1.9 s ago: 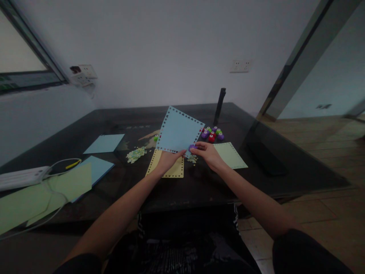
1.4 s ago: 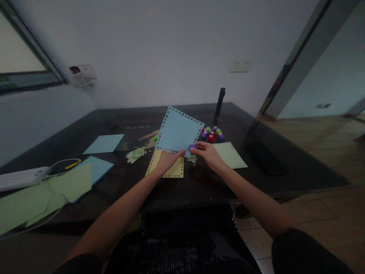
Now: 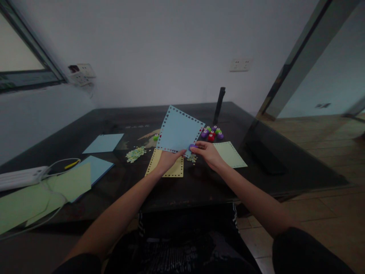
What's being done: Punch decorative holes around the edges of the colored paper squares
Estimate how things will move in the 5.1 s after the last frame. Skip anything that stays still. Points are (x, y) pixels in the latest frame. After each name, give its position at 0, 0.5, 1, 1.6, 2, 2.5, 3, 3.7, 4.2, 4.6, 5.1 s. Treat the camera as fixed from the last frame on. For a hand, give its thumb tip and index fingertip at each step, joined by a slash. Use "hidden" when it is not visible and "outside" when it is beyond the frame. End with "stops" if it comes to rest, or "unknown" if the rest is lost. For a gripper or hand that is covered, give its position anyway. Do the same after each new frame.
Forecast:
purple craft punch: (192, 147) (193, 147) (193, 148) (193, 147) (193, 147) (196, 145) (202, 144) (204, 143) (198, 158) (194, 149) (219, 125)
left hand: (184, 150)/(183, 142) (185, 150)/(183, 142) (186, 151)/(185, 147) (185, 149)/(185, 147) (184, 148)/(184, 148) (182, 147)/(182, 147) (183, 148)/(182, 145) (183, 148)/(183, 148) (182, 147)/(182, 147) (181, 147)/(181, 152) (182, 149)/(182, 157)
right hand: (190, 149)/(191, 146) (190, 149)/(192, 146) (191, 149)/(193, 146) (191, 149)/(192, 145) (191, 149)/(191, 145) (197, 142)/(195, 144) (204, 137)/(196, 145) (203, 136)/(199, 148) (194, 150)/(195, 162) (195, 142)/(191, 152) (216, 127)/(216, 123)

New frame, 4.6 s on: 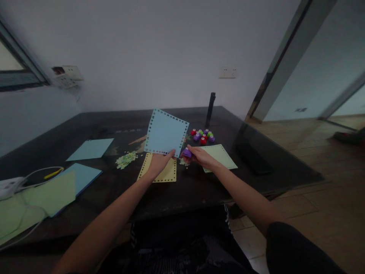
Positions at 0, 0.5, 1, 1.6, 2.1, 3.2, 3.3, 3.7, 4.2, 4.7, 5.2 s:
blue paper square with punched border: (166, 134) (169, 136) (177, 137) (174, 136) (174, 135) (179, 138) (178, 138) (188, 140) (216, 142) (217, 156) (217, 158)
purple craft punch: (186, 153) (210, 129) (218, 133) hidden hidden hidden hidden hidden hidden hidden hidden
left hand: (174, 151)/(174, 156) (175, 153)/(174, 161) (176, 154)/(174, 156) (174, 153)/(172, 155) (174, 153)/(172, 155) (176, 155)/(176, 156) (176, 155)/(176, 155) (179, 155)/(178, 155) (200, 153)/(201, 148) (204, 164)/(205, 162) (202, 163)/(206, 161)
right hand: (187, 146)/(183, 156) (207, 131)/(207, 127) (215, 134)/(215, 131) (195, 141)/(195, 137) (198, 141)/(198, 137) (211, 130)/(210, 128) (205, 130)/(203, 131) (201, 138)/(203, 137) (225, 144)/(226, 139) (225, 155)/(224, 149) (225, 152)/(225, 145)

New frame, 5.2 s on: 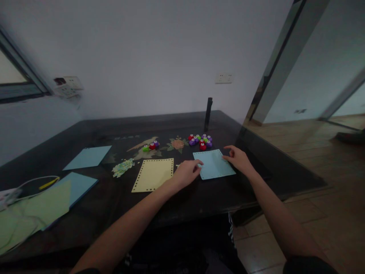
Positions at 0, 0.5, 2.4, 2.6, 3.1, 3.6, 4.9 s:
yellow paper square with punched border: (154, 174) (154, 174) (168, 156) (169, 156) (180, 145) (185, 142) (189, 140)
green craft punch: (146, 149) (146, 149) (146, 149) (146, 149) (146, 148) (146, 147) (173, 160)
left hand: (199, 169)/(203, 166) (151, 164)/(152, 157) unknown
right hand: (223, 156)/(223, 149) (169, 162)/(171, 156) (180, 162)/(180, 163) (179, 165)/(177, 163) (185, 155)/(183, 151) (189, 152)/(188, 147) (192, 152)/(192, 147)

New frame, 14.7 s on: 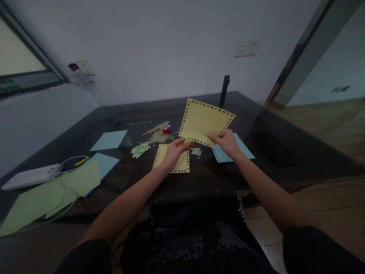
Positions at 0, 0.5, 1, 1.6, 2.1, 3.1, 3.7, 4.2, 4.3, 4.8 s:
yellow paper square with punched border: (205, 123) (207, 121) (206, 121) (210, 117) (251, 106) (245, 119) (230, 131) (226, 131) (225, 132) (230, 141)
green craft punch: (188, 141) (195, 149) (196, 154) (195, 146) (191, 133) (210, 129) hidden hidden hidden hidden
left hand: (191, 142)/(191, 142) (197, 155)/(200, 146) (193, 160)/(203, 146) (197, 149)/(196, 143) (195, 134)/(195, 131) (211, 131)/(211, 128) (209, 131)/(210, 139) (208, 140)/(206, 138) (208, 139)/(206, 135) (213, 149)/(216, 149)
right hand: (208, 136)/(207, 132) (210, 134)/(209, 131) (210, 135)/(209, 131) (215, 128)/(213, 126) (250, 120)/(252, 116) (251, 128)/(250, 126) (237, 136)/(235, 135) (238, 136)/(235, 135) (239, 136)/(237, 134) (243, 139)/(242, 135)

